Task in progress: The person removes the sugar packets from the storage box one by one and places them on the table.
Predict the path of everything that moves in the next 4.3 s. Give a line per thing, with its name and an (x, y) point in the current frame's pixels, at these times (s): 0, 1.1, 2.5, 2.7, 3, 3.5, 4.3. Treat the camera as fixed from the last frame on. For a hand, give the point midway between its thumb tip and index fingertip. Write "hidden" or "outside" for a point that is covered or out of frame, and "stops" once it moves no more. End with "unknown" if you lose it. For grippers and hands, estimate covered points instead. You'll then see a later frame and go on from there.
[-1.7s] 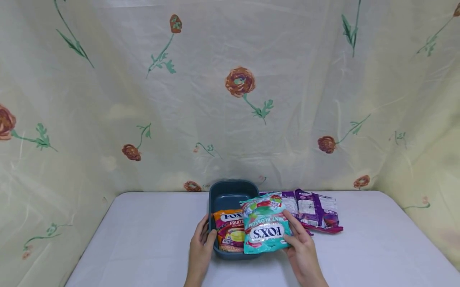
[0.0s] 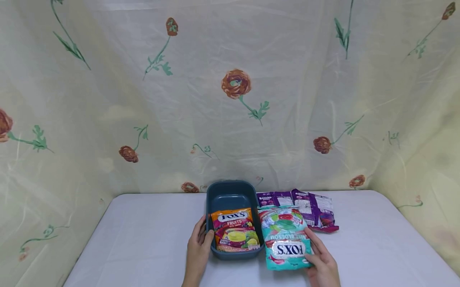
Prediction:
teal Fox's mint candy packets: (285, 238) (291, 247) (291, 253) stops
right hand: (307, 232) (314, 244) (312, 245) (311, 244) (305, 232) (289, 223) (262, 216)

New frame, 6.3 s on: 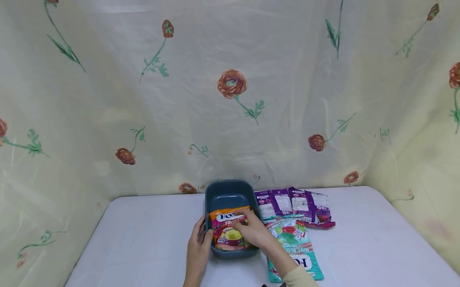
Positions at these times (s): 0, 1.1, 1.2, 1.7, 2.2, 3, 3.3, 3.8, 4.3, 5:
orange Fox's fruit candy packets: (233, 229) (230, 224) (231, 223) (232, 220) (238, 220) (246, 220) (250, 220) (254, 221) (258, 224) (271, 228)
right hand: (242, 212) (242, 209) (242, 210) (246, 207) (252, 206) (263, 207) (268, 206) (273, 205) (276, 208) (290, 211)

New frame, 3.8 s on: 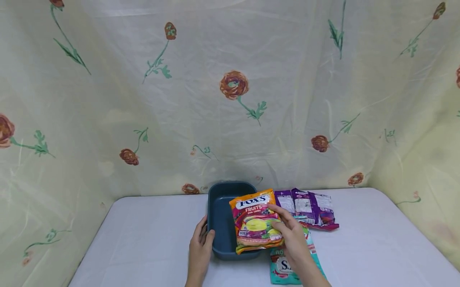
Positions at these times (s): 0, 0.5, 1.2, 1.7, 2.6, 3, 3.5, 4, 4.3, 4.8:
orange Fox's fruit candy packets: (257, 222) (261, 225) (273, 229) (284, 231) (302, 239) (309, 242) (316, 244) (324, 247) (325, 248) (327, 249)
right hand: (275, 206) (279, 209) (292, 213) (303, 214) (321, 222) (327, 225) (334, 228) (340, 230) (341, 231) (344, 233)

